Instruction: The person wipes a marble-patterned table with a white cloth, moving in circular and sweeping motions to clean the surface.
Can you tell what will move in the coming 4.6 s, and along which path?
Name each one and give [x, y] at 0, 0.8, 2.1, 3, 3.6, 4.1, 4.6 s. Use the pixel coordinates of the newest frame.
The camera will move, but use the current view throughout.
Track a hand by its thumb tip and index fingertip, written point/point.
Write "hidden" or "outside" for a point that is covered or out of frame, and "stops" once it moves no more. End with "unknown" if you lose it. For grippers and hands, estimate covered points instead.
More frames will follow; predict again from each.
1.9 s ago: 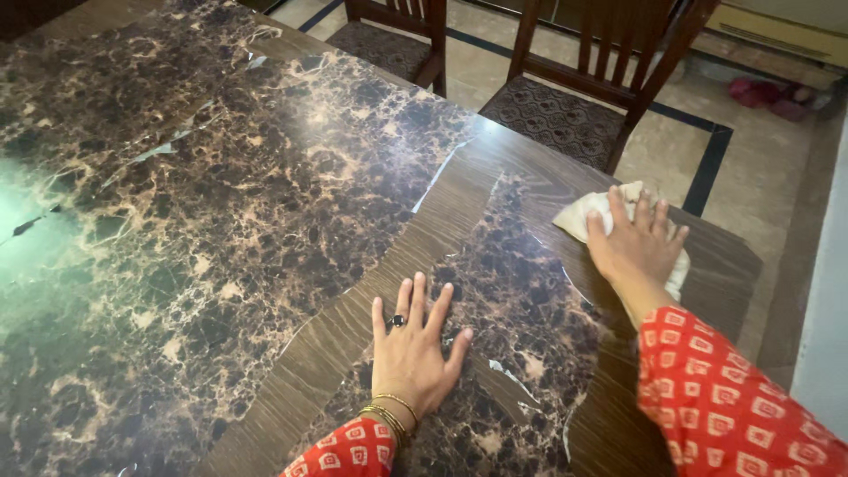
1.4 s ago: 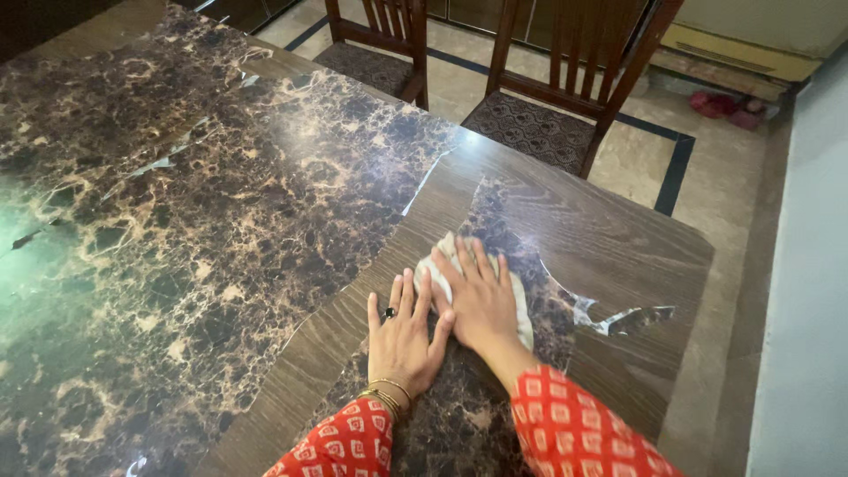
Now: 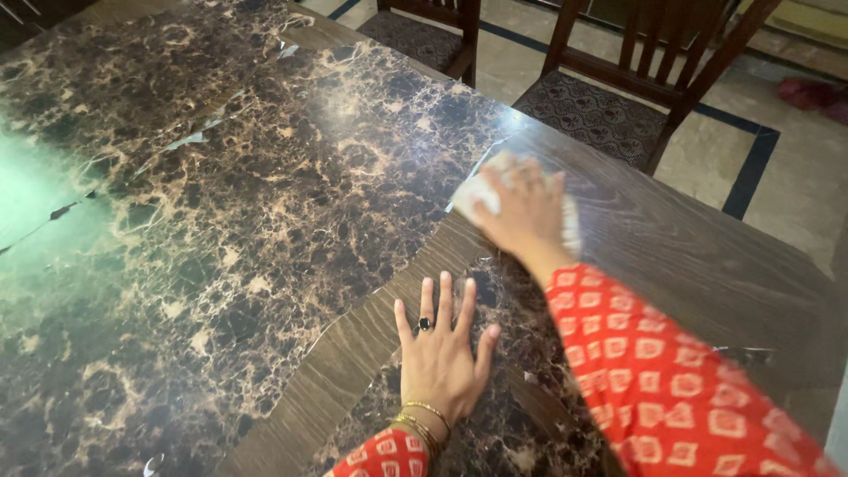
white cloth: [517, 207] outside [399, 370] [307, 476] [343, 353] [287, 452] outside
left hand: [492, 327]/[464, 280] [373, 426]/[353, 364] [334, 431]/[315, 366] outside/[201, 441] [265, 460]/[255, 427] outside/[176, 449] outside
right hand: [475, 201]/[487, 166] outside/[427, 459] [352, 360]/[374, 312] outside/[270, 414] [296, 344]/[322, 294] [238, 452]/[259, 393] outside

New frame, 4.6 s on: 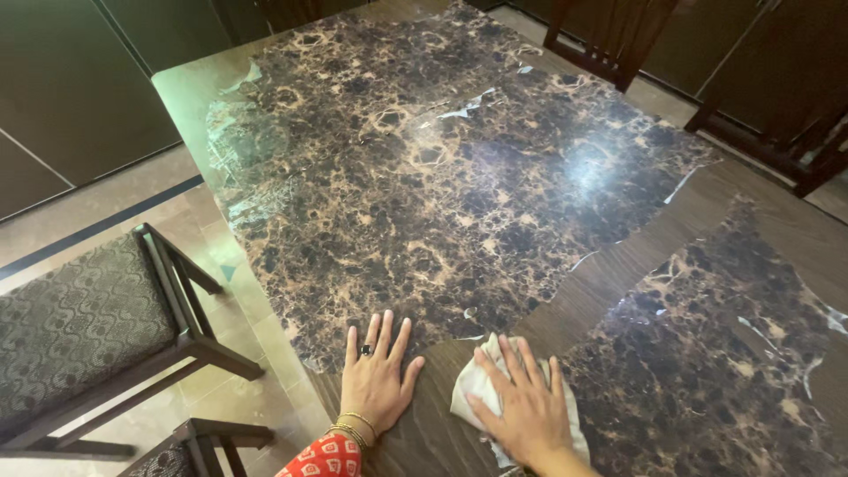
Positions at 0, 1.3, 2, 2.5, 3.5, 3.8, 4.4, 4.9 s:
white cloth: [517, 397] [474, 334] [467, 366] [440, 264] [411, 375] [387, 331] [350, 238] [344, 223]
left hand: [419, 359]/[404, 318] [425, 347]/[409, 314] [381, 347]/[354, 319] [386, 344]/[357, 313] [357, 342]/[324, 314] [365, 353]/[317, 326] [322, 258]/[289, 244] [303, 228]/[281, 213]
right hand: [472, 397]/[480, 346] [433, 330]/[445, 290] [428, 378]/[425, 332] [405, 264]/[411, 232] [373, 385]/[365, 339] [349, 349]/[336, 303] [308, 249]/[317, 213] [306, 221]/[320, 191]

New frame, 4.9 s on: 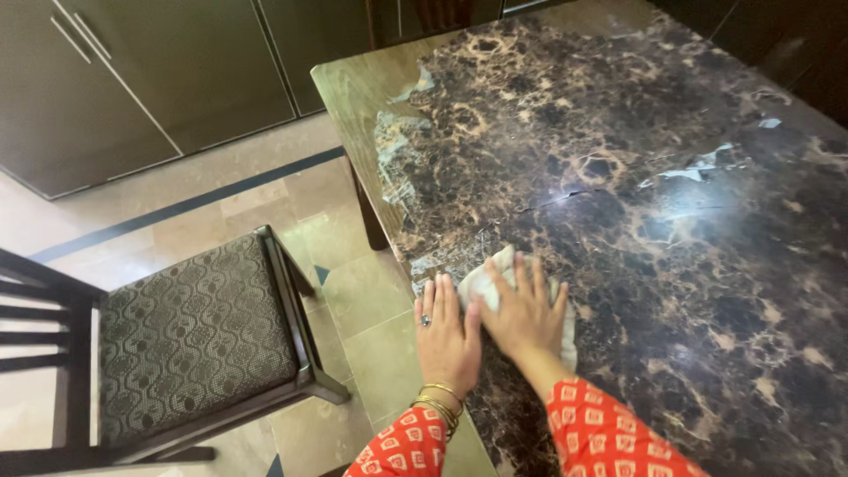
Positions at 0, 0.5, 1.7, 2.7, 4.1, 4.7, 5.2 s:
white cloth: [517, 305] [531, 380] [587, 217] [593, 270] [623, 246] [705, 243] [813, 291]
left hand: [473, 307]/[445, 277] [499, 315]/[480, 272] [539, 238]/[519, 206] [577, 233]/[585, 201] [606, 220]/[623, 178] [673, 249]/[684, 210] [679, 245]/[686, 204]
right hand: [472, 293]/[489, 255] [477, 388]/[484, 337] [560, 195]/[590, 178] [556, 248]/[584, 226] [575, 228]/[606, 197] [677, 219]/[699, 201] [792, 259]/[836, 261]

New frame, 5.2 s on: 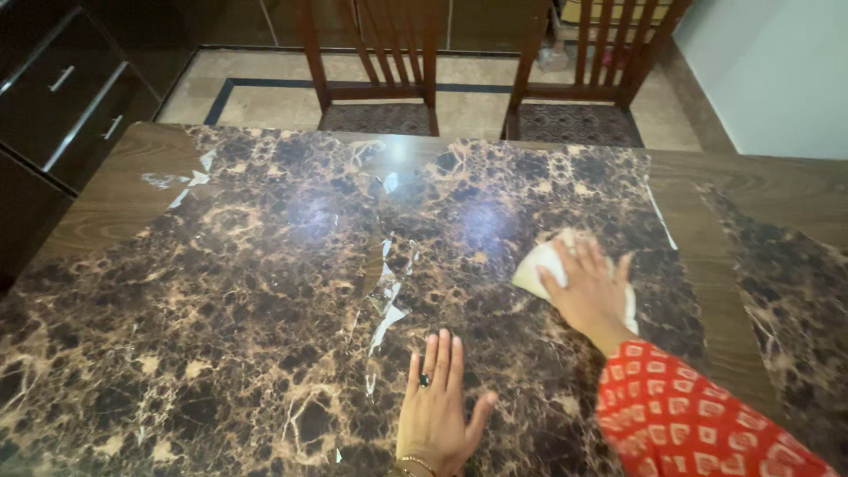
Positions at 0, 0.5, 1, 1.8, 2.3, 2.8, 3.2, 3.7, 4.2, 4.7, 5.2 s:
white cloth: [575, 281] [594, 418] outside [676, 362] [504, 456] outside outside [386, 371] outside outside outside
left hand: [491, 391]/[450, 337] [489, 395]/[449, 339] [492, 472]/[474, 405] [491, 471]/[471, 402] outside/[444, 436] outside outside outside outside outside outside
right hand: [541, 270]/[557, 237] [548, 401]/[572, 354] outside [635, 334]/[673, 306] [454, 440]/[479, 385] outside outside/[341, 419] [347, 353]/[386, 318] outside/[270, 457] outside outside/[311, 448]

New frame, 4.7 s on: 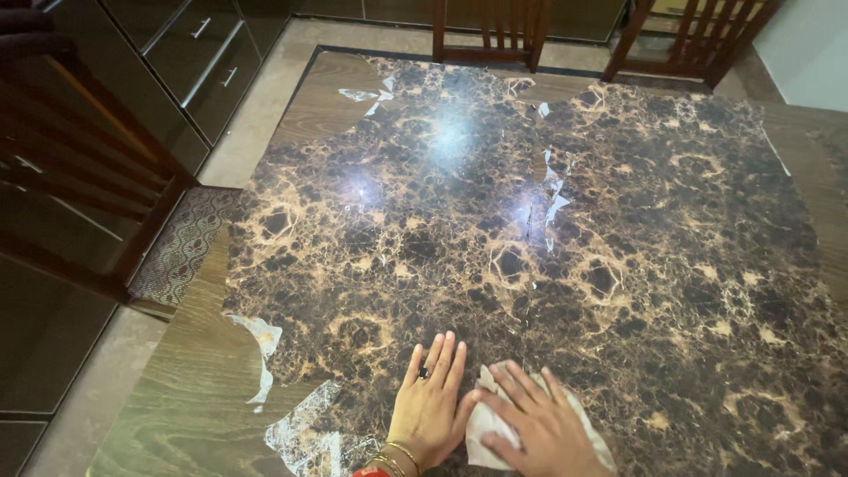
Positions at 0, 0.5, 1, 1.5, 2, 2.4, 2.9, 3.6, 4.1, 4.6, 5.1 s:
white cloth: [530, 421] [527, 306] [529, 336] [571, 474] [533, 446] [451, 365] [446, 437] outside [390, 436] [367, 450] outside
left hand: [476, 393]/[457, 343] [488, 411]/[465, 360] [504, 449]/[469, 404] [502, 470]/[463, 437] [465, 447]/[415, 419] [463, 447]/[410, 417] [433, 469]/[377, 454] outside [362, 474]/[312, 467] outside/[329, 473] outside
right hand: [485, 437]/[482, 387] [495, 301]/[490, 270] [495, 338]/[490, 303] outside/[504, 455] outside/[468, 445] [420, 395]/[398, 350] [422, 473]/[383, 447] outside outside/[324, 458] [354, 473]/[315, 432] outside/[408, 471]

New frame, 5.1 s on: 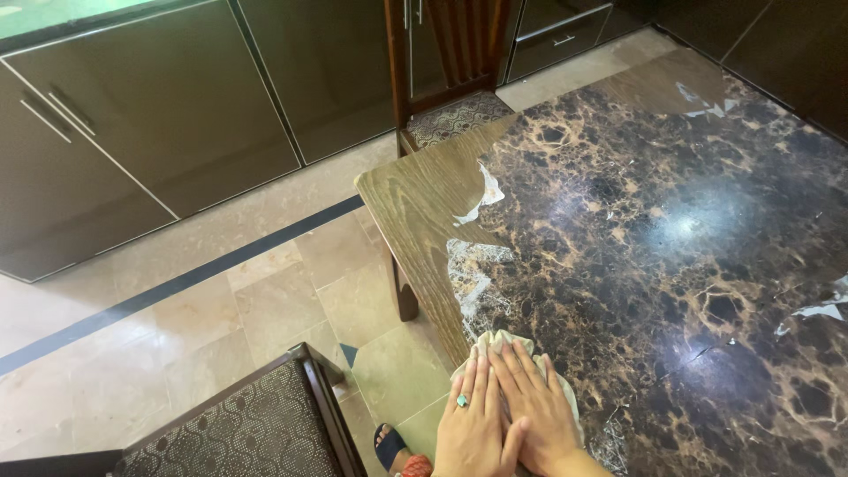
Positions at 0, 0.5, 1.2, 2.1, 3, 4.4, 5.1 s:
white cloth: [511, 387] [515, 311] [518, 295] [578, 394] [614, 323] outside [664, 470]
left hand: [527, 418]/[487, 360] [530, 326]/[493, 277] [540, 301]/[512, 263] [603, 421]/[570, 355] [639, 337]/[608, 294] outside outside/[636, 424]
right hand: [495, 401]/[494, 350] [498, 324]/[500, 277] [507, 315]/[520, 262] [564, 407]/[574, 351] [597, 339]/[621, 279] outside outside/[649, 418]

